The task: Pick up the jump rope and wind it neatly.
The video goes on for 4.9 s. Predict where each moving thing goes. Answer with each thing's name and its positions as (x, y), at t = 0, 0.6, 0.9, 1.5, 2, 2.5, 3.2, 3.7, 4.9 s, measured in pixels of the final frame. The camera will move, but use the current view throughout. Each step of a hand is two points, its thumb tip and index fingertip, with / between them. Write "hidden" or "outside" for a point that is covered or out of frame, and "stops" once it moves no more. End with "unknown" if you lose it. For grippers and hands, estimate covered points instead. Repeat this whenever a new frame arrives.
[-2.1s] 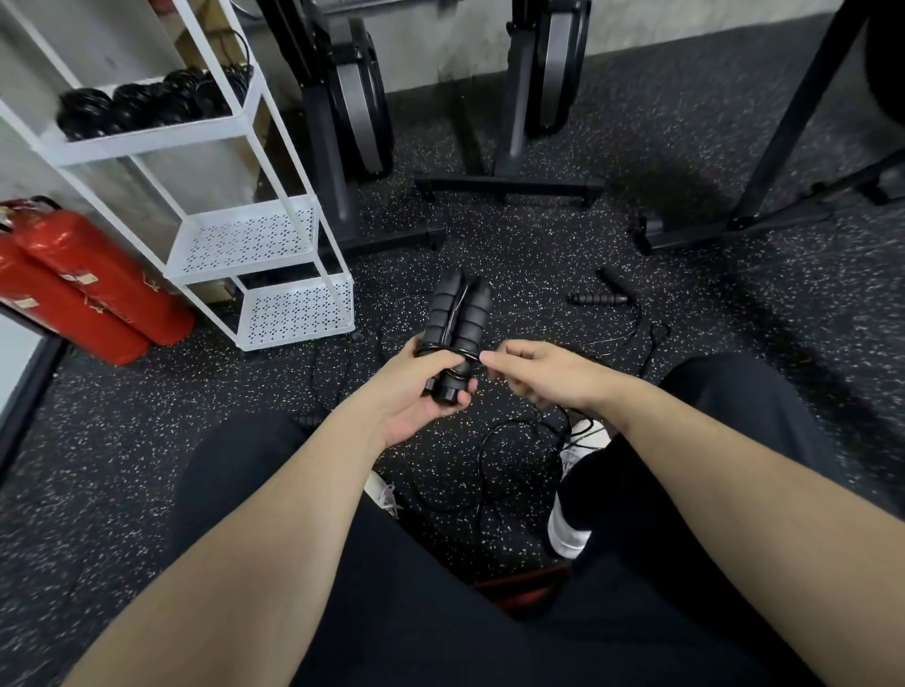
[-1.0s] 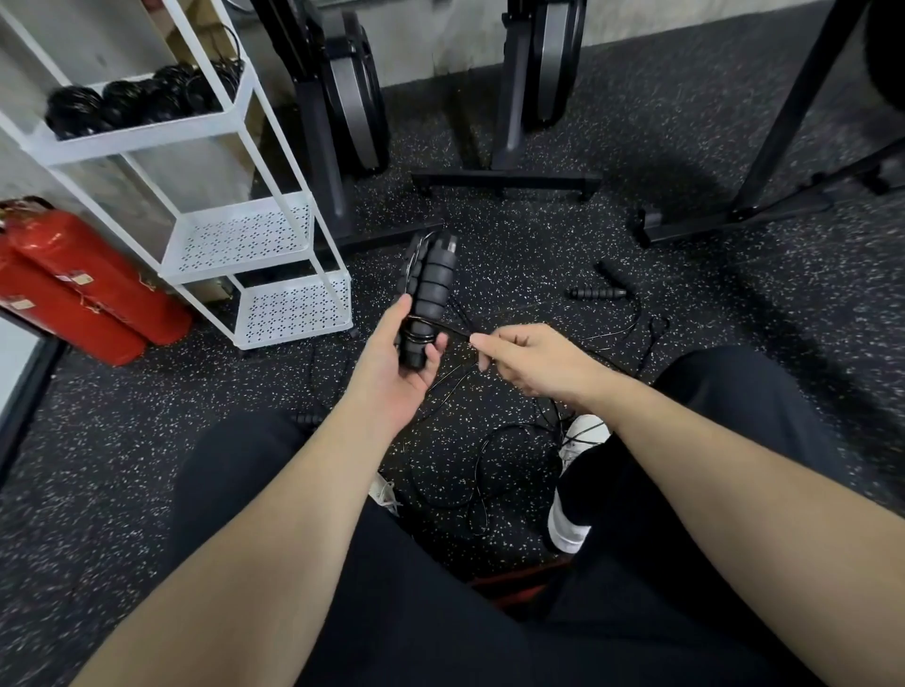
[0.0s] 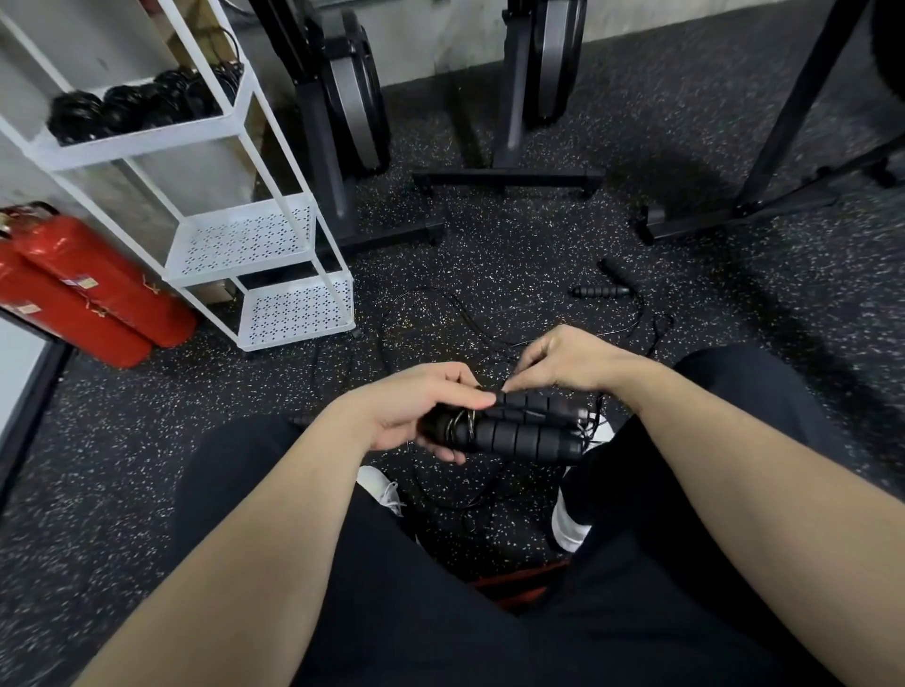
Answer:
black jump rope with foam handles: (506, 428) (487, 397) (470, 363) (464, 350) (446, 329) (420, 312) (398, 314) (402, 302) (495, 438)
left hand: (496, 408)/(475, 402) (492, 399)/(485, 371) (474, 367)/(461, 353) (464, 350)/(450, 339) (433, 318)/(451, 321) (405, 294)/(429, 307) (386, 301)/(402, 306) (379, 289)/(405, 296) (488, 433)/(491, 407)
right hand: (499, 388)/(512, 388) (492, 352)/(491, 369) (484, 358)/(502, 390) (488, 347)/(490, 380) (473, 335)/(476, 371) (476, 341)/(493, 381) (495, 336)/(481, 367) (505, 337)/(501, 364) (488, 368)/(489, 366)

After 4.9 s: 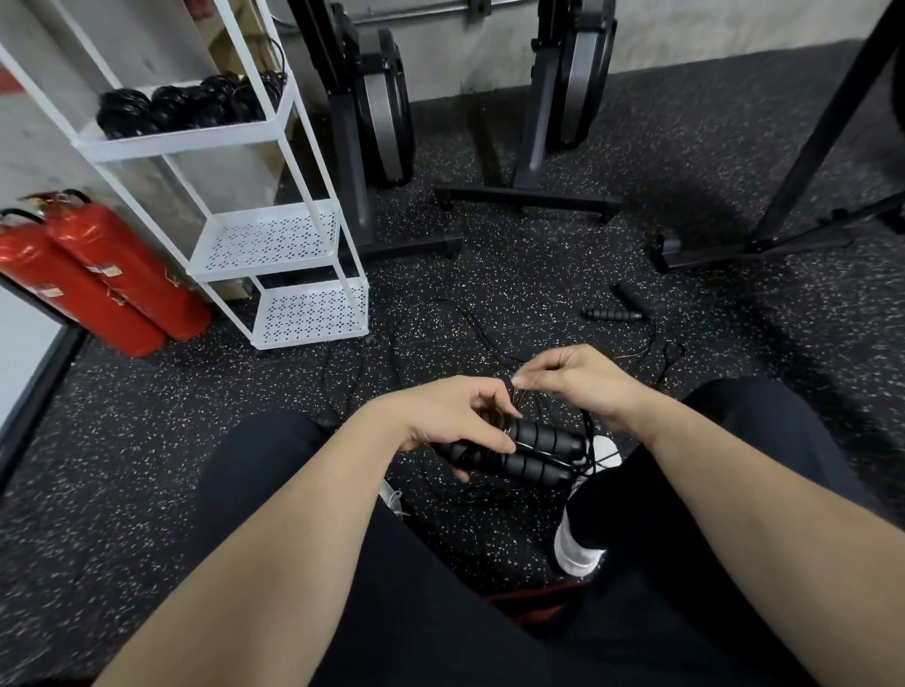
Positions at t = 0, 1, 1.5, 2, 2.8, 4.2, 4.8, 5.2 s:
black jump rope with foam handles: (515, 452) (478, 362) (456, 380) (445, 371) (457, 364) (499, 446) (478, 425) (466, 369)
left hand: (509, 447)/(513, 422) (482, 374)/(480, 342) (458, 373)/(470, 370) (441, 361)/(460, 366) (453, 335)/(481, 362) (508, 439)/(503, 413) (501, 410)/(485, 387) (481, 372)/(469, 328)
right hand: (511, 383)/(512, 380) (487, 365)/(498, 401) (480, 360)/(488, 386) (472, 356)/(487, 387) (493, 366)/(496, 393) (508, 396)/(520, 390) (491, 382)/(507, 389) (496, 352)/(507, 400)

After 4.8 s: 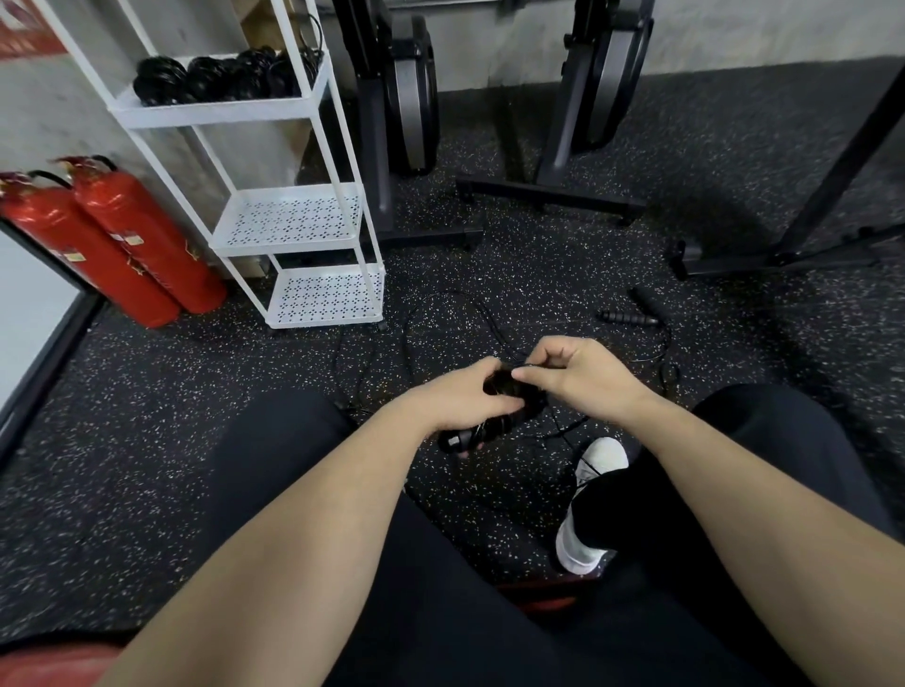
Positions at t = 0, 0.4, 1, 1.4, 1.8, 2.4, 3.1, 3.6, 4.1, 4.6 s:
black jump rope with foam handles: (498, 414) (489, 358) (479, 374) (486, 355) (494, 361) (457, 335) (494, 397) (507, 461) (496, 435) (494, 406)
left hand: (522, 401)/(505, 378) (504, 362)/(493, 318) (498, 358)/(500, 352) (499, 350)/(510, 342) (500, 320)/(521, 353) (453, 304)/(480, 318) (516, 348)/(527, 393) (550, 451)/(528, 413) (542, 406)/(520, 417) (540, 386)/(506, 377)
right hand: (514, 372)/(530, 380) (522, 342)/(529, 391) (514, 345)/(523, 384) (524, 347)/(523, 376) (527, 353)/(542, 384) (550, 336)/(536, 352) (533, 387)/(557, 393) (520, 408)/(541, 402) (506, 387)/(520, 390) (521, 343)/(528, 359)

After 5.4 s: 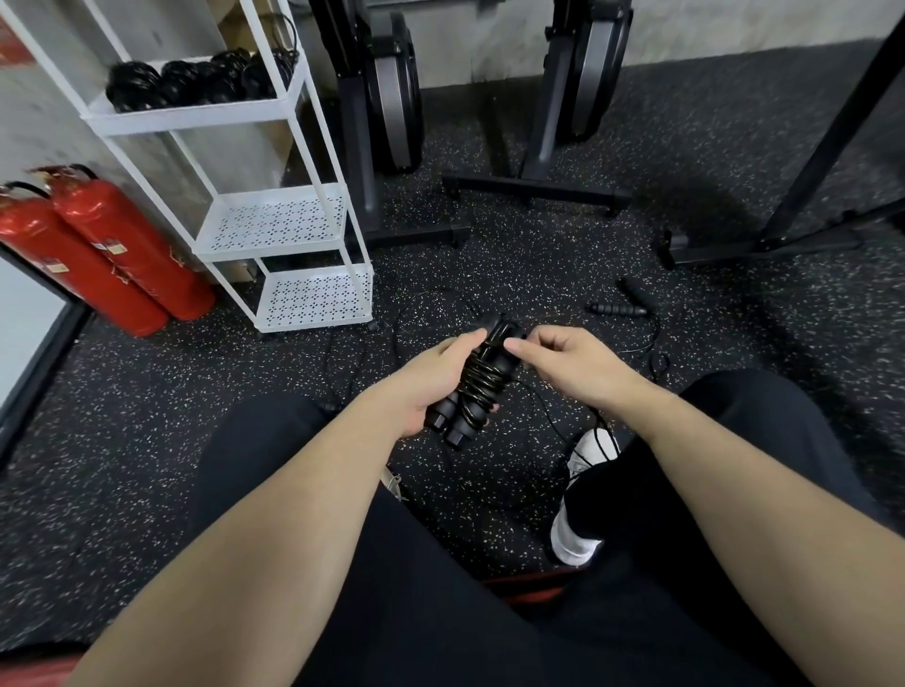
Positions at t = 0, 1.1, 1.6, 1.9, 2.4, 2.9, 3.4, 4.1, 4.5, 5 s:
black jump rope with foam handles: (478, 382) (460, 358) (453, 363) (475, 409) (503, 431) (513, 412) (495, 395) (477, 403) (484, 395) (466, 374)
left hand: (487, 333)/(490, 361) (463, 297)/(499, 344) (465, 296)/(500, 349) (513, 374)/(506, 397) (530, 461)/(519, 397) (533, 432)/(503, 410) (521, 403)/(487, 395) (515, 372)/(503, 370) (517, 340)/(509, 368) (485, 321)/(476, 337)
right hand: (508, 339)/(528, 365) (517, 330)/(539, 365) (521, 349)/(539, 378) (528, 384)/(549, 387) (512, 401)/(526, 400) (504, 387)/(507, 388) (500, 377)/(514, 413) (507, 358)/(523, 393) (511, 345)/(532, 388) (529, 336)/(536, 356)

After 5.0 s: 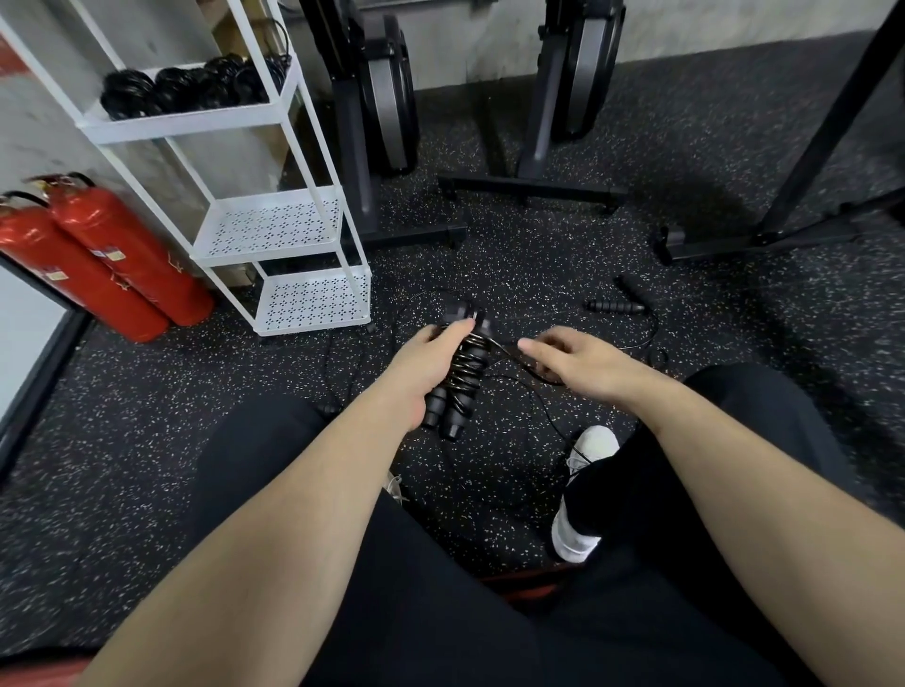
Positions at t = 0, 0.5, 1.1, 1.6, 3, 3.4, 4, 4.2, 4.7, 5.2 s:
black jump rope with foam handles: (461, 373) (476, 333) (514, 376) (494, 383) (472, 377) (460, 391) (444, 423) (445, 426) (448, 421) (451, 414)
left hand: (479, 320)/(470, 336) (498, 338)/(484, 322) (529, 386)/(535, 355) (514, 344)/(514, 339) (480, 331)/(489, 340) (477, 345)/(479, 357) (479, 385)/(475, 390) (479, 386)/(478, 393) (473, 385)/(464, 393) (475, 381)/(474, 385)
right hand: (522, 333)/(530, 353) (529, 344)/(523, 395) (530, 404)/(518, 436) (544, 359)/(523, 364) (510, 336)/(530, 359) (501, 347)/(522, 363) (481, 403)/(515, 405) (484, 408)/(517, 411) (489, 385)/(511, 394) (488, 380)/(508, 389)

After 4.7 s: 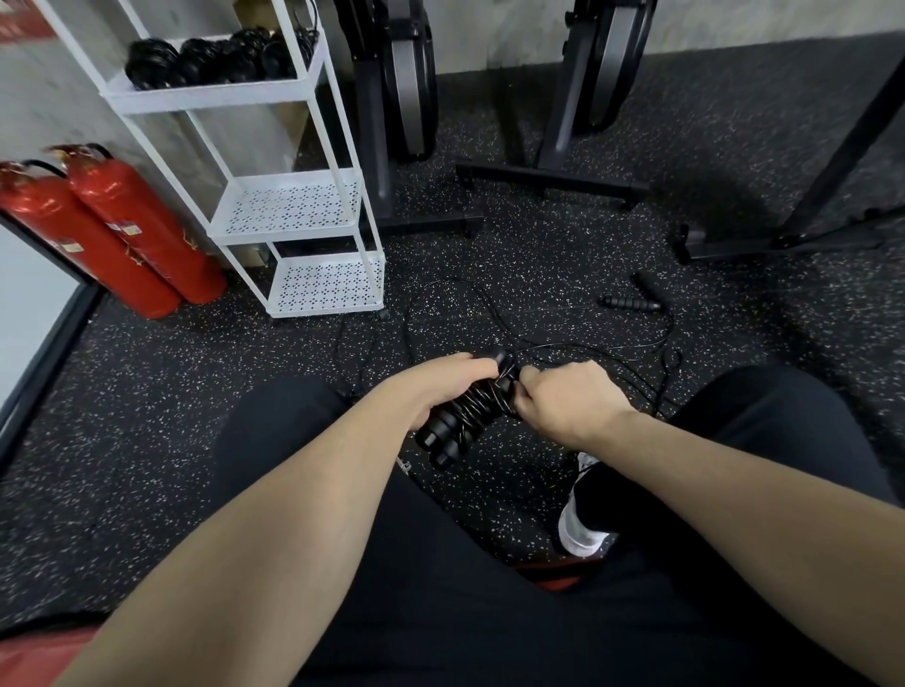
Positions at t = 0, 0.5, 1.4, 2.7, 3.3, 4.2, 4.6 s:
black jump rope with foam handles: (470, 411) (473, 404) (483, 383) (508, 379) (517, 370) (504, 383) (504, 364)
left hand: (497, 375)/(486, 383) (500, 372)/(497, 376) (507, 349)/(510, 343) (525, 327)/(513, 327) (545, 347)/(513, 345) (550, 353)/(524, 352) (525, 299)/(503, 326)
right hand: (513, 377)/(534, 386) (513, 372)/(531, 381) (523, 354)/(548, 357) (539, 327)/(550, 306) (528, 318)/(537, 332) (551, 294)/(549, 303) (536, 322)/(522, 316)

